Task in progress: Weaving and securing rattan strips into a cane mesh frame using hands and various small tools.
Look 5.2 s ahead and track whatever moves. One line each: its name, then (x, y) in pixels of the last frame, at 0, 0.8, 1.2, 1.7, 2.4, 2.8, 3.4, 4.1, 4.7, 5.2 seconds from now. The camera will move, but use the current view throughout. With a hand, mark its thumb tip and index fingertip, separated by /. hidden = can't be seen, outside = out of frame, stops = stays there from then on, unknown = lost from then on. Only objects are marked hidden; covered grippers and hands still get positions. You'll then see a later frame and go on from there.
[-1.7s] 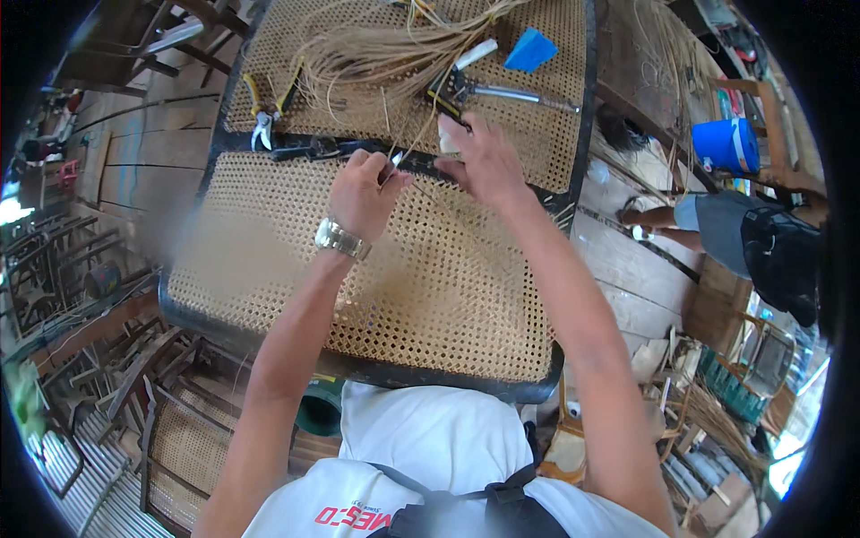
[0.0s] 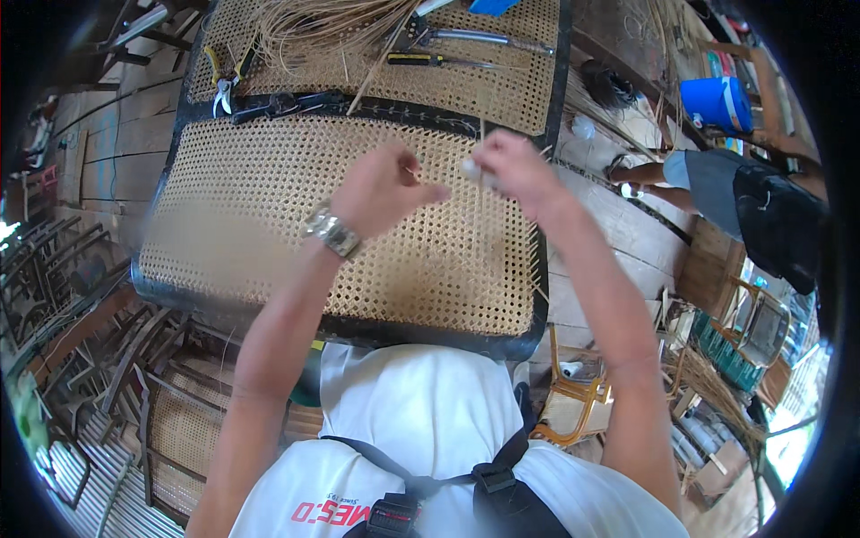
white wedge-shaped wax block: (477, 171) (469, 200) (464, 188) (414, 14) (429, 95) stops
small metal knife: hidden hidden (402, 86) (355, 143) (392, 99) (442, 171) hidden hidden (455, 204) (453, 205)
thin rattan strip: (481, 141) (439, 132) (445, 140) (395, 113) (443, 132) (476, 191) (485, 209) (484, 210) (473, 212) (465, 209)
left hand: (440, 177)/(404, 168) (434, 92)/(427, 92) (440, 106)/(436, 102) (387, 134)/(388, 138) (435, 101)/(432, 108) (445, 170)/(427, 173) (457, 191)/(448, 186) (454, 204)/(447, 202) (441, 203)/(436, 196) (459, 202)/(436, 209)
right hand: (469, 148)/(472, 155) (470, 217)/(463, 186) (463, 200)/(459, 186) (409, 6)/(419, 3) (445, 162)/(440, 164) (505, 206)/(500, 208) (505, 210)/(509, 215) (505, 208)/(505, 216) (493, 214)/(495, 219) (477, 208)/(481, 208)

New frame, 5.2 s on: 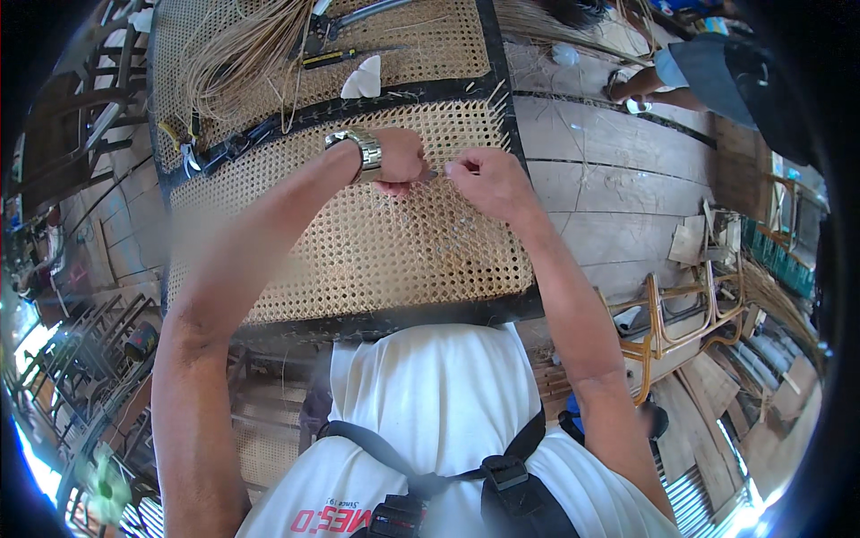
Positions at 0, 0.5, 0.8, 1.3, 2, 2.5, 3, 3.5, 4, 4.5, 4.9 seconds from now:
small metal knife: (426, 175) (361, 112) (427, 155) (323, 99) (295, 117) (303, 129) (311, 121) (324, 116) (337, 111) (351, 106) (333, 109)
thin rattan strip: (439, 175) (405, 160) (438, 165) (439, 167) (365, 135) (349, 101) (331, 100) hidden hidden hidden (367, 102)
yellow-handled pruning shears: (185, 147) (185, 147) (185, 147) (185, 147) (185, 147) (185, 147) (185, 147) (185, 147) (194, 143) (87, 182) outside
left hand: (430, 170)/(410, 184) (384, 129)/(347, 140) (430, 165)/(409, 155) (332, 117)/(308, 114) (321, 95)/(325, 91) (318, 108)/(321, 109) (322, 98)/(334, 101) (356, 80)/(360, 85) (347, 83)/(356, 77) (370, 86)/(374, 88) (353, 87)/(360, 89)
right hand: (450, 170)/(459, 169) (449, 182)/(457, 180) (447, 171)/(447, 165) (462, 188)/(459, 164) (382, 146)/(388, 148) (357, 84)/(362, 79) (311, 71)/(317, 64) (204, 155)/(195, 152) (210, 121)/(210, 117) (90, 210)/(107, 200) outside

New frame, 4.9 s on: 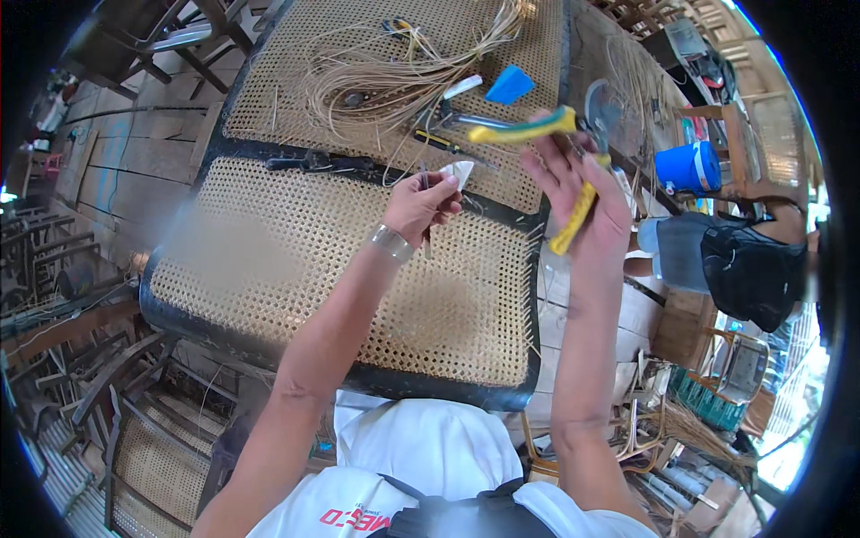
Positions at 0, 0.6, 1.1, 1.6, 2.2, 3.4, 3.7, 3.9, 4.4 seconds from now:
small metal knife: (425, 186) (433, 187) (436, 191) (399, 165) (433, 198) (454, 268) (456, 263) (455, 259) (453, 248)
thin rattan strip: (454, 196) (469, 203) (465, 205) (469, 216) (473, 228) (465, 271) (466, 270) (468, 268) (474, 266)
yellow-handled pruning shears: (580, 139) (499, 223) (485, 221) (503, 143) (498, 156) stops
left hand: (454, 179)/(452, 182) (462, 193)/(459, 196) (465, 197)/(463, 200) (420, 169)/(415, 173) (433, 202)/(424, 212) (459, 261)/(437, 261) (465, 264)/(432, 256) (420, 172)/(392, 161) (454, 241)/(440, 236)
right hand: (594, 158)/(577, 139) (490, 214)/(482, 219) (468, 220)/(470, 230) (483, 157)/(508, 137) (499, 236)/(491, 240) (477, 272)/(477, 274) (478, 274)/(478, 276) (480, 274)/(478, 275) (495, 264)/(494, 270)

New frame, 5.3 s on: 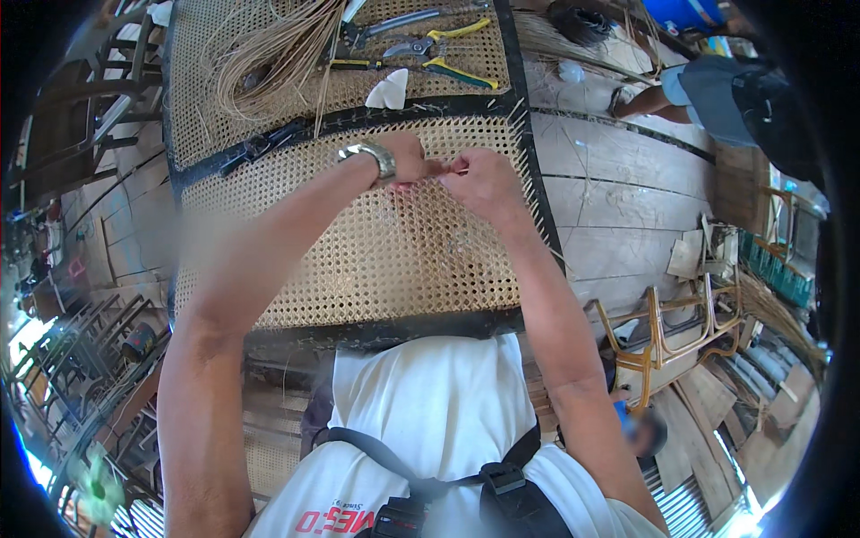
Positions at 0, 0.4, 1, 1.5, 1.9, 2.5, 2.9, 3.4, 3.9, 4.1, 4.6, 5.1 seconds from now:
small metal knife: (438, 168) (362, 115) (426, 168) (430, 163) (405, 182) (364, 215) (323, 173) hidden hidden hidden hidden hidden
thin rattan strip: (449, 172) (403, 139) (451, 174) (437, 163) (432, 142) (424, 110) hidden hidden hidden hidden hidden hidden
black and yellow-handled awl: (370, 65) (370, 65) (370, 65) (370, 65) (370, 65) (370, 65) (360, 66) (248, 164) (224, 160) (214, 158) (294, 36) (219, 52)
steel-handled hammer: (408, 19) (408, 19) (408, 19) (408, 19) (408, 19) (408, 19) (408, 19) (408, 19) (413, 1) outside (556, 90) (560, 127)
bundle of rattan strips: (279, 48) (279, 48) (279, 48) (279, 48) (279, 48) (279, 48) (279, 48) (279, 48) (279, 48) (279, 48) (306, 31) (220, 35)
left hand: (444, 164)/(413, 185) (352, 106)/(322, 109) (415, 159)/(401, 156) (436, 163)/(410, 177) (386, 138)/(355, 136) (383, 230)/(358, 239) (332, 171)/(321, 182) (263, 153)/(284, 154) (159, 246)/(182, 234) (223, 157)/(254, 157) (314, 53)/(292, 60) (225, 53)/(206, 69)
right hand: (453, 175)/(456, 178) (440, 165)/(448, 171) (465, 163)/(475, 170) (444, 164)/(454, 173) (449, 168)/(453, 168) (445, 104)/(449, 98) (375, 72)/(381, 59) (386, 44)/(394, 39) (370, 15)/(387, 23) (406, 22)/(415, 21) (549, 140)/(553, 127) (558, 177)/(562, 163)

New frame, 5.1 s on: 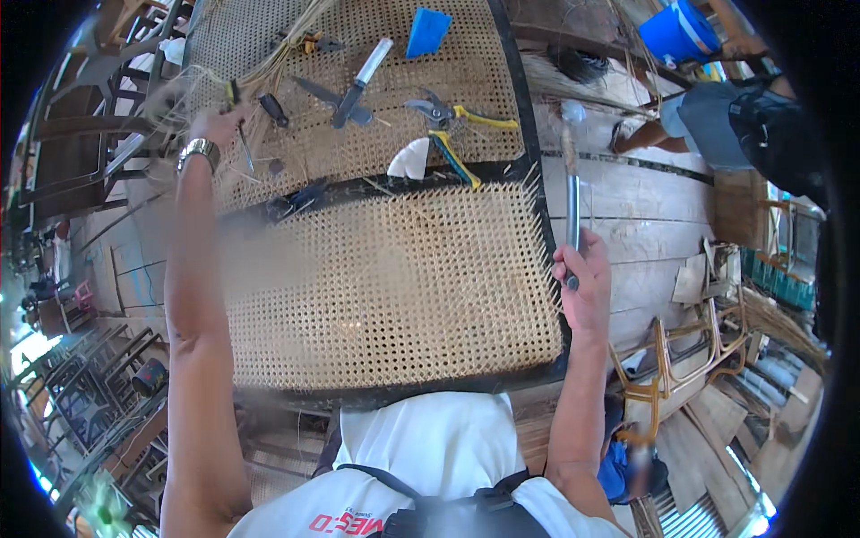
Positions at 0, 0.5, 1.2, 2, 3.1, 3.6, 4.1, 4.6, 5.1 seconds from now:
black and yellow-handled awl: (235, 102) (294, 130) (413, 155) (439, 166) (434, 177) (437, 173) (443, 187) (431, 179) (436, 173)
steel-handled hammer: (572, 195) (551, 241) (466, 297) (462, 270) (447, 308) (451, 301) (460, 296) (460, 298) (454, 291)
bundle of rattan strips: (235, 83) (229, 143) stops
left hand: (242, 104)/(222, 118) (315, 145)/(304, 130) (437, 166)/(420, 149) (455, 184)/(436, 156) (449, 196)/(427, 163) (450, 191)/(428, 162) (456, 203)/(435, 173) (449, 193)/(426, 169) (452, 187)/(430, 162)
right hand: (571, 245)/(574, 230) (562, 291)/(567, 254) (482, 344)/(484, 303) (471, 313)/(478, 275) (465, 344)/(462, 306) (470, 336)/(466, 299) (476, 325)/(476, 289) (474, 327)/(474, 293) (471, 320)/(468, 285)

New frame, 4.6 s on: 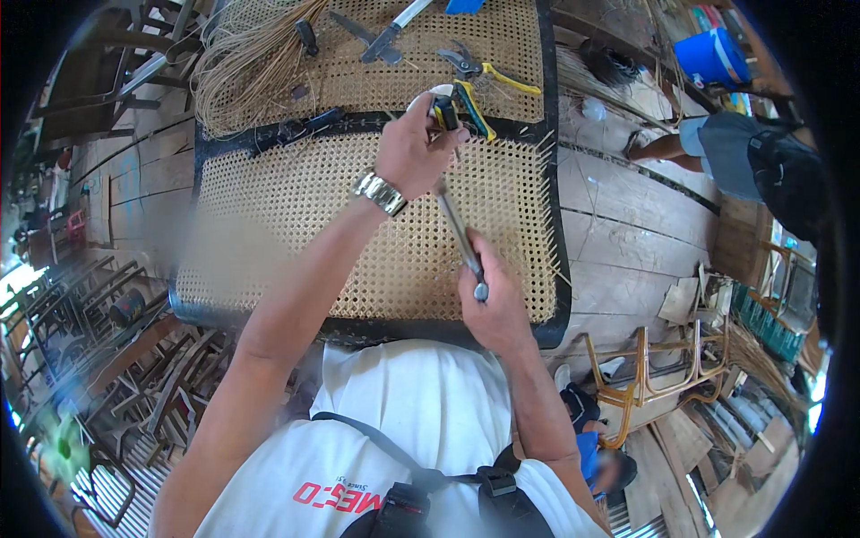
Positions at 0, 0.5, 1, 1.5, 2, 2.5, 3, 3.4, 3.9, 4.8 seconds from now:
black and yellow-handled awl: (449, 118) (455, 115) (445, 131) (443, 142) (420, 105) (444, 108) (442, 117) (449, 104) (427, 102) (431, 123)
steel-handled hammer: (460, 234) (454, 227) (456, 257) (449, 265) (448, 234) (446, 225) (449, 225) (498, 201) (468, 212) (434, 241)
left hand: (464, 134)/(445, 109) (468, 130)/(451, 104) (458, 149)/(444, 111) (460, 156)/(446, 135) (442, 117)/(421, 106) (456, 122)/(442, 104) (456, 132)/(439, 107) (464, 121)/(447, 96) (445, 120)/(426, 97) (447, 139)/(429, 112)
right hand: (469, 269)/(473, 235) (467, 261)/(469, 227) (467, 301)/(471, 265) (463, 304)/(463, 267) (459, 286)/(467, 248) (456, 258)/(455, 228) (461, 258)/(462, 226) (500, 249)/(511, 219) (473, 257)/(481, 228) (446, 276)/(449, 244)

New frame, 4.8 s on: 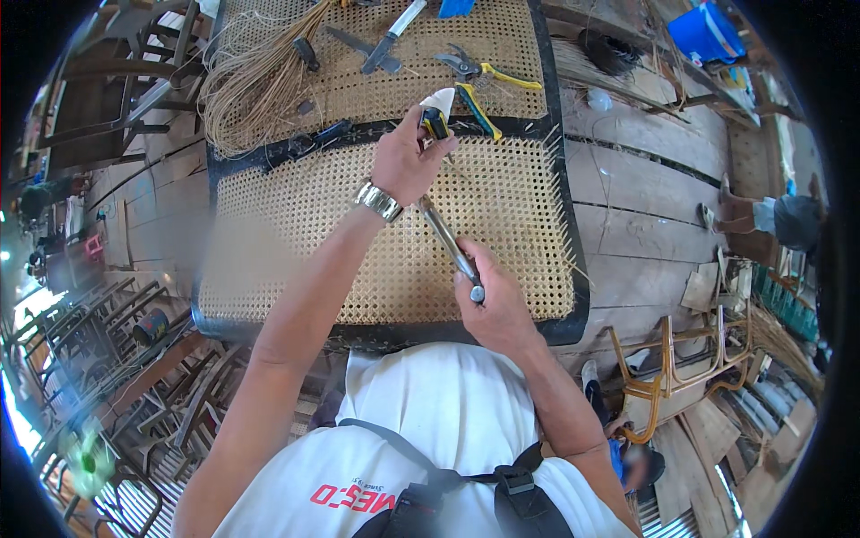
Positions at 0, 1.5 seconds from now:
black and yellow-handled awl: (437, 126) (471, 107)
steel-handled hammer: (449, 242) (499, 231)
left hand: (453, 141)/(433, 116) (490, 128)/(469, 106)
right hand: (462, 276)/(464, 245) (511, 261)/(514, 232)

